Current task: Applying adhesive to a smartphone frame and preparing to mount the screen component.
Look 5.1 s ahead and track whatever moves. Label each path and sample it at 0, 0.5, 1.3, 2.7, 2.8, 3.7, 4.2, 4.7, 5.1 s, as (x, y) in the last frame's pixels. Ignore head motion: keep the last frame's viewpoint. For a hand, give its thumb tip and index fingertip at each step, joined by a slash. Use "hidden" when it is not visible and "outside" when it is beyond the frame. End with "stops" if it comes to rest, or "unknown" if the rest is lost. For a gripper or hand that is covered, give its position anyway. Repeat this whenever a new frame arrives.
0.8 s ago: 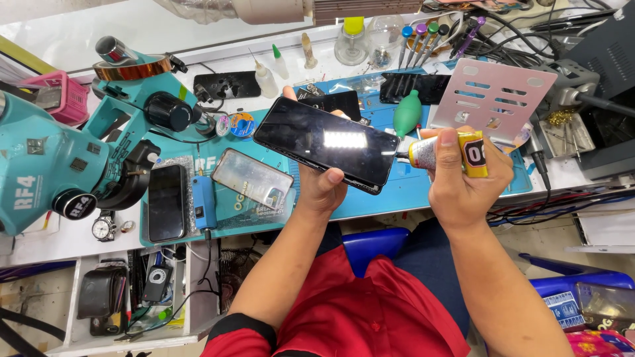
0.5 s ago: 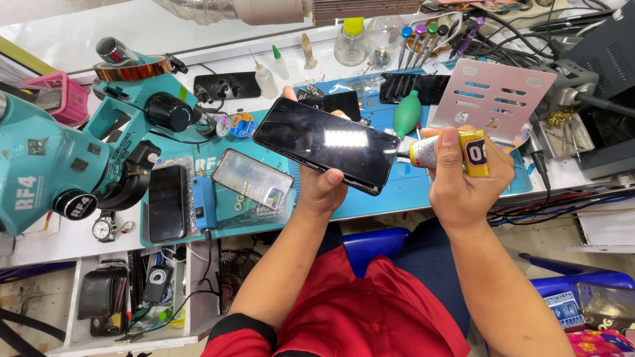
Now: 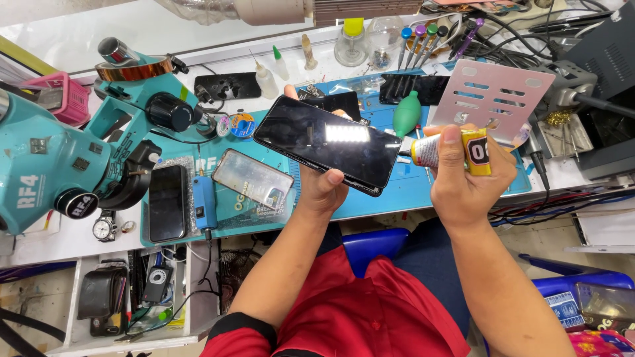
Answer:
yellow adhesive tube: (449, 152) (453, 149) (453, 151) (463, 164) (460, 171) (434, 188) (434, 187) (434, 185) (459, 164)
left hand: (348, 167)/(319, 102) (349, 170)/(323, 117) (344, 170)/(323, 117) (304, 161)/(349, 121) (302, 160)/(349, 118) (301, 159)/(361, 100) (300, 160)/(364, 104) (302, 161)/(367, 100) (283, 156)/(346, 101)
right hand: (452, 126)/(436, 144) (454, 122)/(438, 148) (456, 123)/(441, 142) (470, 149)/(447, 150) (465, 162)/(449, 151) (436, 172)/(423, 169) (433, 169)/(421, 171) (433, 166)/(425, 171) (464, 150)/(448, 153)

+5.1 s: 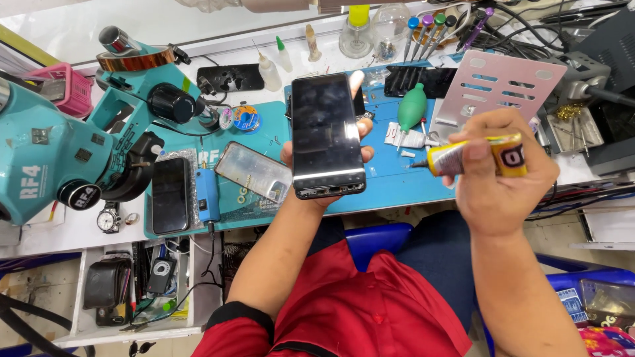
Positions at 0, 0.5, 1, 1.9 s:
black smartphone with loose screen: (326, 136) (329, 155) (368, 195) (376, 203)
yellow adhesive tube: (469, 158) (394, 182) hidden hidden
left hand: (289, 148)/(354, 93) (292, 166)/(359, 107) (348, 199)/(391, 184) (360, 203)/(387, 201)
right hand: (476, 143)/(458, 147) (387, 177)/(390, 149) (389, 173)/(352, 167) (386, 188)/(359, 183)

